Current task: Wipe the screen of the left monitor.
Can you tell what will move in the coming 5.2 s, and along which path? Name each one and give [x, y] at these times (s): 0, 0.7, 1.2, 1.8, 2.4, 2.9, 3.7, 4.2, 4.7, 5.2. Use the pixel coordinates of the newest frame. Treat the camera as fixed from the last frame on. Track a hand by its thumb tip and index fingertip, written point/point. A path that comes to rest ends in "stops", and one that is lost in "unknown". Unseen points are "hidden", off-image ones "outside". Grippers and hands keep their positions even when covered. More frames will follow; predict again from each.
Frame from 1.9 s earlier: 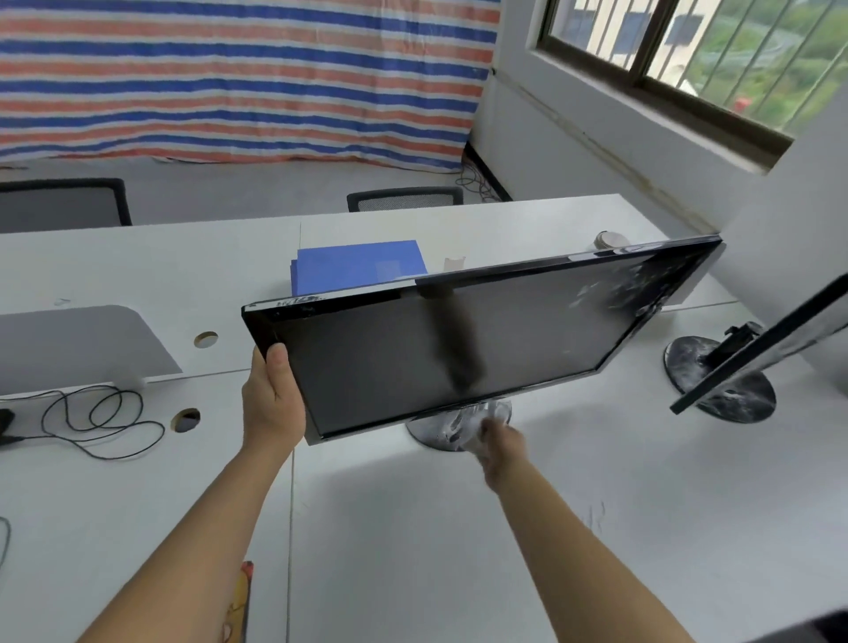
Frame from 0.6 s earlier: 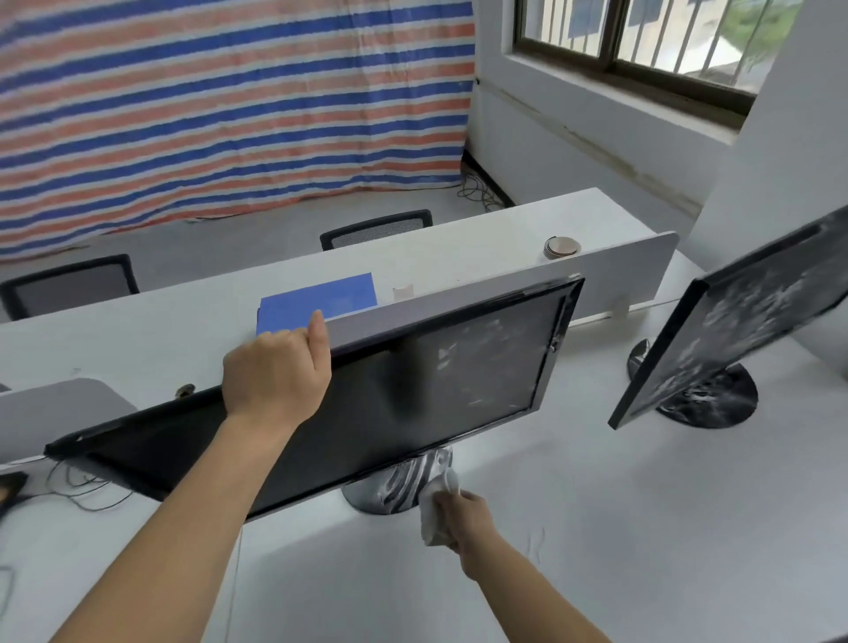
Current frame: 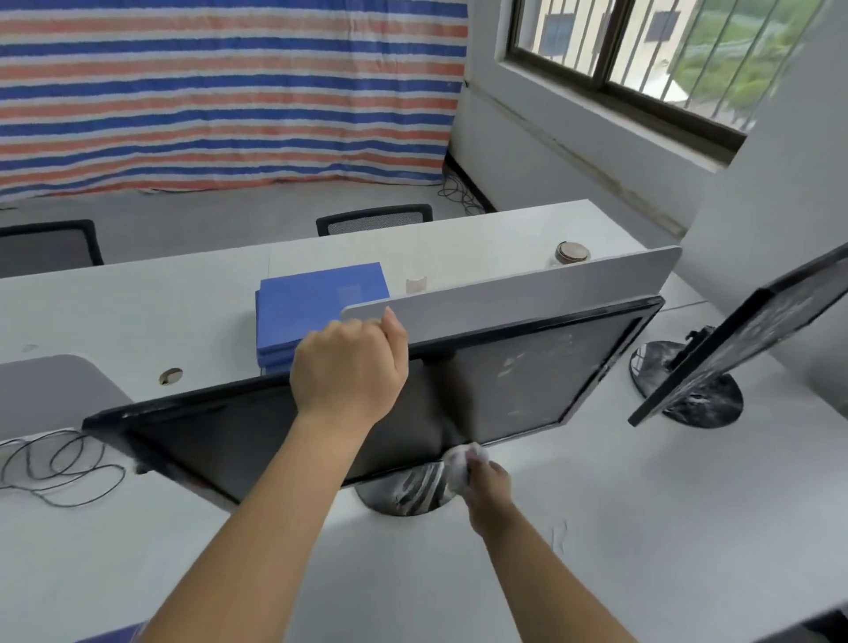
black monitor with round stand: [404, 408] [431, 408] [450, 396] [434, 383] [437, 382] [436, 377] [417, 333] [409, 322] stops
white cleaning wipe: [461, 467] [471, 468] [475, 453] [487, 439] [515, 436] [537, 416] [532, 385] [553, 351] [568, 267] [513, 242]
left hand: [381, 309]/[367, 363] [436, 301]/[414, 353] [453, 269]/[430, 332] [447, 255]/[424, 311] [451, 260]/[430, 315] [457, 257]/[429, 313] [431, 214]/[412, 259] [421, 222]/[407, 267] stops
right hand: [462, 454]/[455, 469] [475, 457]/[466, 468] [483, 442]/[470, 459] [492, 429]/[484, 445] [520, 433]/[513, 437] [560, 394]/[529, 412] [542, 388]/[536, 380] [556, 359]/[550, 340] [577, 266]/[591, 239] [521, 275]/[513, 229]

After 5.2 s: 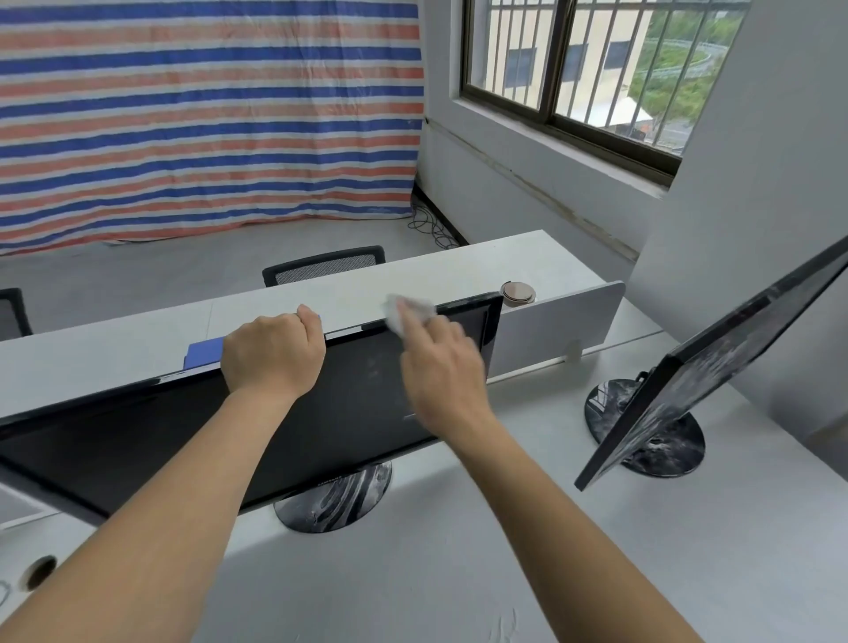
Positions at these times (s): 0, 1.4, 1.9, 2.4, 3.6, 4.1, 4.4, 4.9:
white cleaning wipe: [407, 313] [466, 415] [412, 466] [368, 443] [350, 426] [377, 367] [394, 360] [460, 429]
right hand: [417, 349]/[407, 297] [474, 414]/[467, 411] [419, 465]/[406, 473] [374, 465]/[360, 447] [381, 448]/[360, 421] [371, 385]/[361, 366] [381, 377]/[380, 362] [468, 429]/[461, 420]

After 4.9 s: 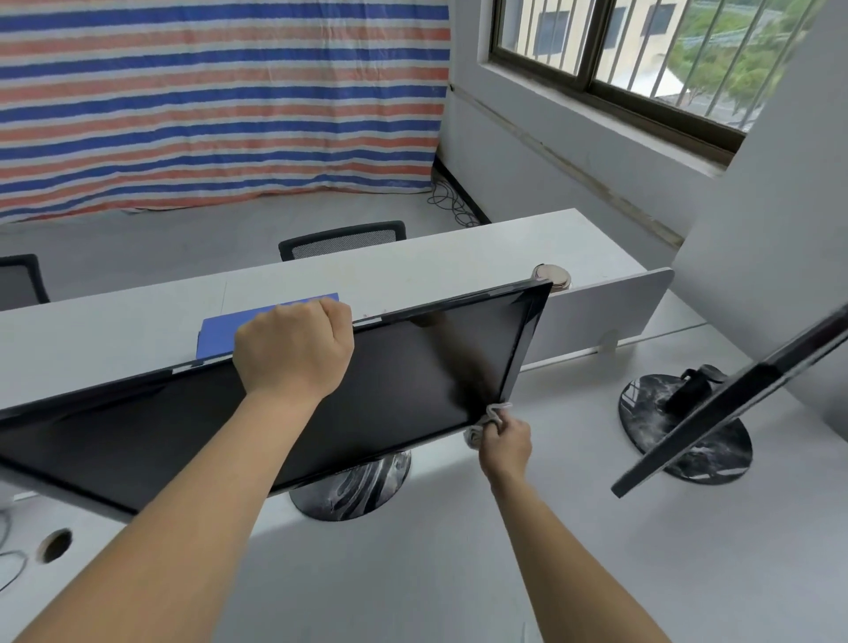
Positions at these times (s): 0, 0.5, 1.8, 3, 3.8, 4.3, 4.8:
black monitor with round stand: [315, 404] [323, 405] [285, 415] [254, 445] [237, 625] outside [203, 543]
white cleaning wipe: [486, 423] [485, 432] [390, 453] [306, 572] [388, 613] outside outside
left hand: [317, 301]/[310, 349] [313, 300]/[309, 350] [123, 327]/[127, 391] [134, 336]/[139, 402] outside [169, 558]/[146, 628] [178, 365]/[154, 442]
right hand: [496, 424]/[488, 413] [491, 439]/[478, 432] [394, 445]/[398, 445] [316, 566]/[313, 567] [434, 572]/[421, 579] outside outside/[374, 634]

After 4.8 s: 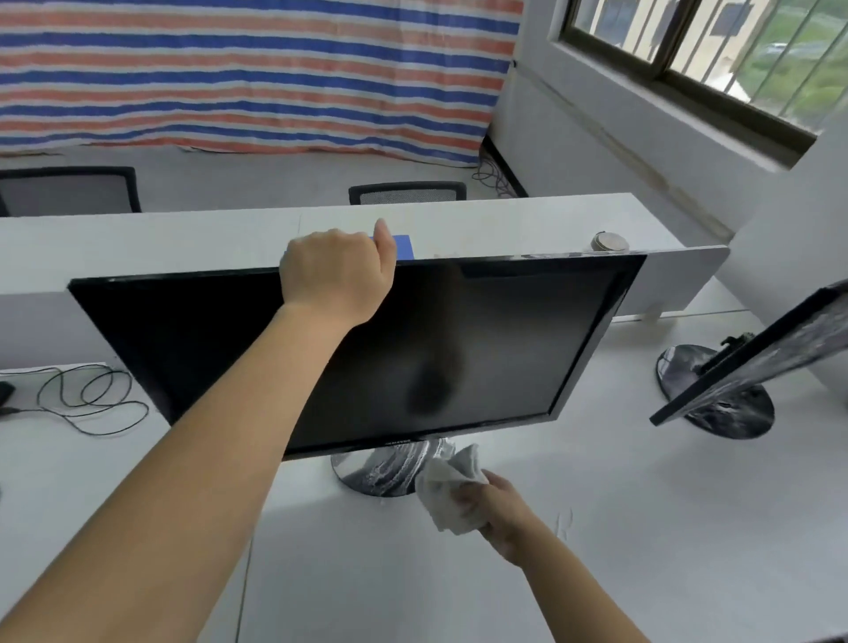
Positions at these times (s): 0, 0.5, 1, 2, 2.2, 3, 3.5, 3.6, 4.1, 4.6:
black monitor with round stand: [378, 355] [391, 316] [377, 323] [356, 332] [360, 331] [357, 332] [363, 330] [364, 332] [357, 334] [377, 338]
white cleaning wipe: [449, 491] [467, 437] [339, 478] [455, 413] [376, 461] [434, 421] [452, 414] [429, 428] [451, 416] [419, 517]
left hand: [381, 219]/[351, 276] [390, 179]/[365, 227] [386, 174]/[363, 222] [323, 186]/[313, 235] [335, 183]/[323, 231] [326, 179]/[312, 228] [372, 174]/[331, 238] [373, 176]/[334, 239] [351, 180]/[319, 243] [383, 189]/[351, 250]
right hand: [456, 500]/[448, 487] [472, 434]/[465, 446] [350, 504]/[327, 487] [465, 429]/[453, 416] [386, 488]/[373, 469] [425, 461]/[415, 438] [466, 436]/[447, 416] [430, 479]/[410, 456] [455, 413]/[448, 413] [428, 482]/[420, 495]

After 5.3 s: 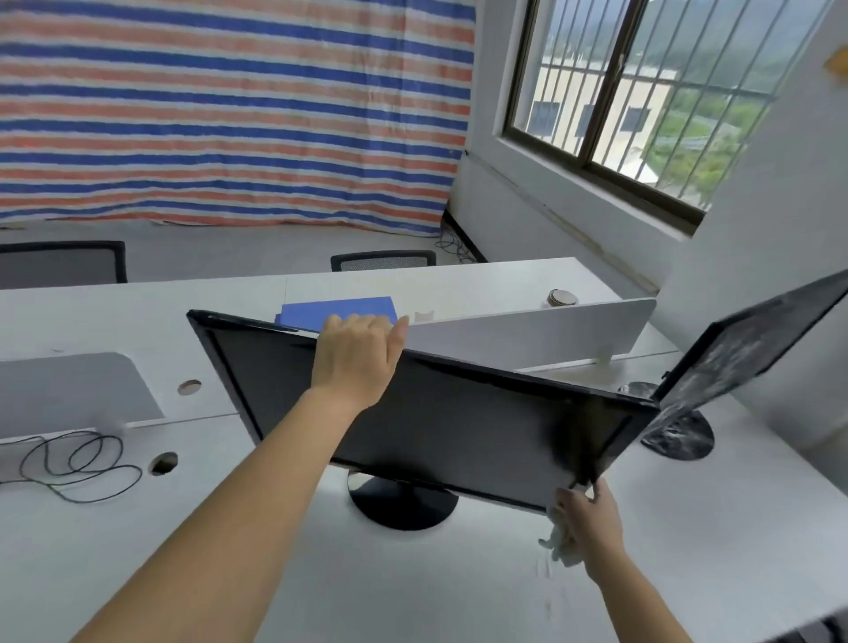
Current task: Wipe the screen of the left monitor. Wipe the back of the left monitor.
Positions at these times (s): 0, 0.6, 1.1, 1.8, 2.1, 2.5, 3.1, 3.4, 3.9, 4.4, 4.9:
black monitor with round stand: [404, 418] [446, 457] [485, 518] [464, 461] [446, 449] [464, 440] [476, 424] [479, 423] [473, 424] [477, 432] [478, 429]
white cleaning wipe: [562, 537] [620, 642] [604, 634] [547, 504] [583, 382] [597, 355] [582, 332] [580, 314] [563, 393] [517, 450] [540, 412]
left hand: [399, 312]/[380, 351] [503, 384]/[396, 370] [479, 470]/[460, 414] [418, 396]/[429, 360] [412, 377]/[423, 363] [463, 335]/[448, 389] [440, 326]/[441, 378] [448, 327]/[451, 376] [446, 331]/[443, 383] stops
right hand: [568, 509]/[568, 488] [614, 603]/[569, 572] [600, 580]/[585, 587] [562, 478]/[554, 467] [588, 373]/[597, 370] [617, 333]/[623, 325] [587, 357]/[585, 325] [581, 345]/[557, 309] [569, 394]/[567, 389] [521, 436]/[525, 439] [527, 432]/[526, 414]

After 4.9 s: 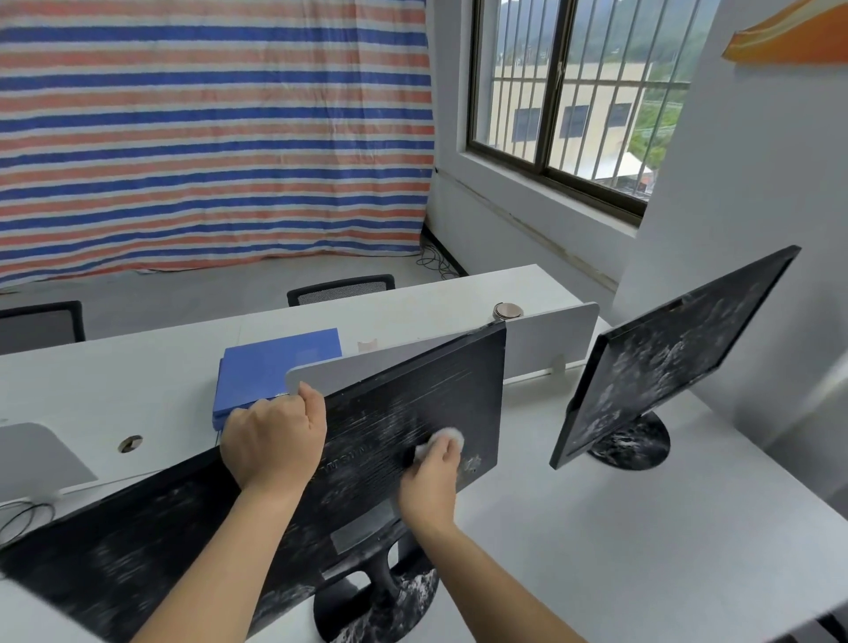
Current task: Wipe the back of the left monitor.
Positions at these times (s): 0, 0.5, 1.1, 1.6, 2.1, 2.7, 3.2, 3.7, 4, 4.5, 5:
white cleaning wipe: [443, 444] [346, 468] [345, 456] [469, 373] [494, 334] [309, 418] [386, 374] [469, 339] [386, 383] [451, 412] [415, 444]
left hand: [297, 381]/[294, 438] [289, 385]/[287, 441] [297, 381]/[288, 441] [306, 383]/[289, 441] [314, 386]/[294, 440] [218, 395]/[216, 457] [212, 385]/[219, 447] [228, 381]/[216, 447] [234, 374]/[216, 431] [257, 375]/[261, 417] [256, 380]/[259, 415]
right hand: [426, 468]/[429, 447] [363, 531]/[333, 469] [370, 517]/[336, 458] [455, 434]/[451, 365] [495, 372]/[479, 320] [323, 463]/[284, 420] [385, 419]/[366, 372] [471, 384]/[454, 330] [393, 432]/[374, 374] [444, 477]/[441, 408] [422, 509]/[403, 447]

